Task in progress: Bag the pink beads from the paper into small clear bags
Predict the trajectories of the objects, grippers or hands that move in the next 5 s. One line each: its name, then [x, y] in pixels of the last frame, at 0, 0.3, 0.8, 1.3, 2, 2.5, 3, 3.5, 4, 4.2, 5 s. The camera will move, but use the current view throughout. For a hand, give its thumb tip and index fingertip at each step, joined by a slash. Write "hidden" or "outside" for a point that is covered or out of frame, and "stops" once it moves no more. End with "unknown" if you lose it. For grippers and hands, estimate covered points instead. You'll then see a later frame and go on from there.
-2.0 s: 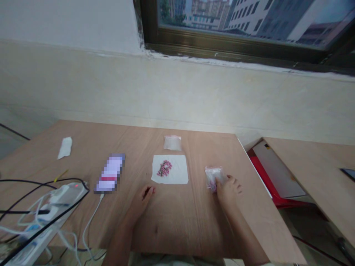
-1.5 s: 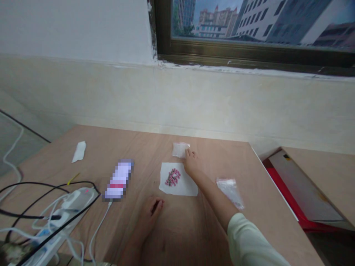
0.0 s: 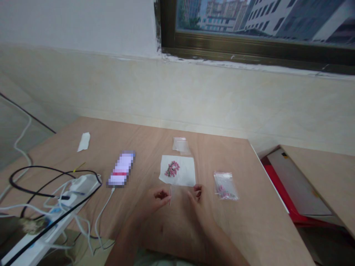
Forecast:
small clear zip bag: [181, 197] [172, 198] [169, 197] [167, 192] [159, 181] [161, 177] stops
left hand: [170, 197]/[170, 201] [173, 201]/[173, 205] [164, 197]/[164, 197] [164, 195]/[173, 190] [162, 187]/[161, 175] [163, 184]/[162, 173] [164, 183]/[162, 172] stops

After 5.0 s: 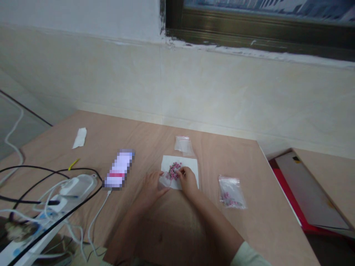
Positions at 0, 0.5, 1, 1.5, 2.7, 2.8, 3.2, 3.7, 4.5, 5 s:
left hand: [167, 187]/[164, 174] [166, 186]/[164, 174] [168, 186]/[164, 173] [166, 187]/[162, 175] [153, 181]/[153, 178] [152, 182]/[152, 179] [153, 180]/[153, 178] [154, 181]/[155, 179] [163, 178]/[164, 177] [164, 180]/[165, 178]
right hand: [177, 172]/[176, 174] [182, 165]/[179, 163] [172, 175]/[172, 175] [178, 178]/[177, 179] [177, 171]/[176, 170] [175, 171]/[175, 169] [174, 172]/[173, 171] [177, 168]/[176, 169] [175, 175]/[175, 178] [180, 172]/[181, 175]

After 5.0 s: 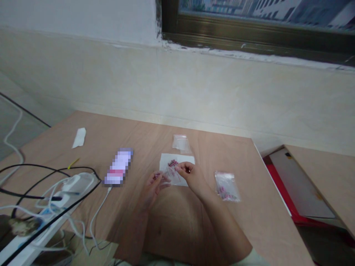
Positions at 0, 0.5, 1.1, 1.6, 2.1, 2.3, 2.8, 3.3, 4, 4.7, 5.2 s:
small clear zip bag: [168, 176] [167, 177] [173, 173] [172, 175] [172, 176] [174, 175] [172, 178] [159, 178] [164, 177] [167, 178] [168, 177]
left hand: [163, 176]/[163, 174] [162, 177]/[162, 175] [166, 182]/[167, 178] [163, 182]/[165, 180] [163, 182]/[166, 180] [164, 181]/[167, 180] [164, 184]/[166, 183] [151, 182]/[153, 181] [156, 182]/[158, 182] [160, 182]/[162, 183] [160, 180]/[163, 180]
right hand: [177, 167]/[178, 170] [174, 176]/[173, 173] [185, 167]/[183, 164] [186, 168]/[183, 171] [185, 166]/[184, 171] [187, 165]/[186, 170] [187, 166]/[182, 171] [176, 170]/[175, 168] [176, 164]/[176, 166] [176, 169]/[177, 171] [177, 168]/[177, 169]

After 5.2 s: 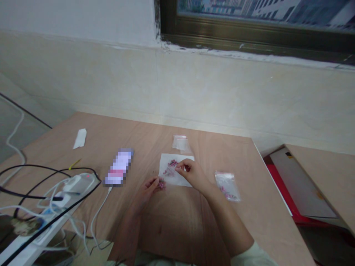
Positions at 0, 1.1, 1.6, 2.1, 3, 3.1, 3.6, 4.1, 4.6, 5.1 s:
small clear zip bag: [168, 177] [172, 180] [174, 190] [172, 193] [175, 194] [175, 194] [223, 185] [229, 187] stops
small clear zip bag: hidden hidden hidden hidden hidden hidden hidden [181, 143] [181, 143] [195, 148]
left hand: [160, 180]/[163, 180] [164, 185]/[165, 180] [166, 189]/[169, 188] [168, 190]/[171, 192] [167, 191]/[170, 194] [166, 191]/[169, 193] [161, 186]/[164, 188] [158, 188]/[160, 191] [157, 185]/[160, 187] [159, 189]/[160, 191]
right hand: [177, 168]/[177, 169] [178, 174]/[174, 175] [179, 185]/[179, 187] [176, 188]/[176, 190] [182, 187]/[184, 191] [182, 187]/[184, 191] [221, 185]/[219, 189] [205, 164]/[207, 158] [187, 153]/[183, 151] [203, 150]/[199, 148]

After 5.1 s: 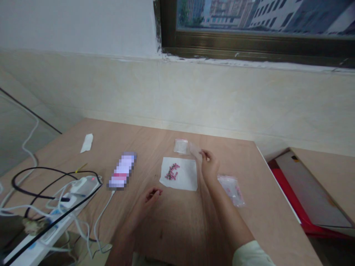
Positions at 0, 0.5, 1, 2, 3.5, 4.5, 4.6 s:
small clear zip bag: [195, 151] [183, 197] [179, 200] [176, 200] [155, 196] [160, 192] hidden
left hand: [160, 191]/[161, 194] [170, 197]/[172, 196] [168, 200]/[171, 199] [172, 207]/[172, 209] [161, 202]/[159, 184] [167, 196]/[164, 181] unknown
right hand: [203, 153]/[200, 151] [193, 188]/[190, 189] [189, 191]/[185, 193] [173, 206]/[174, 215] [180, 182]/[178, 180] [165, 187]/[163, 187] [164, 190]/[161, 189]

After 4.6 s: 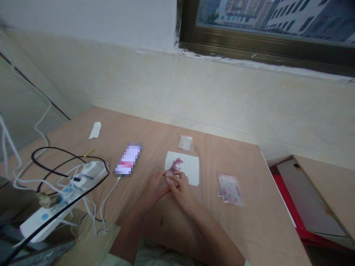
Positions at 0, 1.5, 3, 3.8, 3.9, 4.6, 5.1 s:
right hand: [169, 180]/[166, 179] [175, 172]/[174, 172] [182, 170]/[181, 170] [175, 171]/[171, 172] [177, 170]/[174, 169] [179, 171]/[178, 171] [176, 173]/[175, 173]

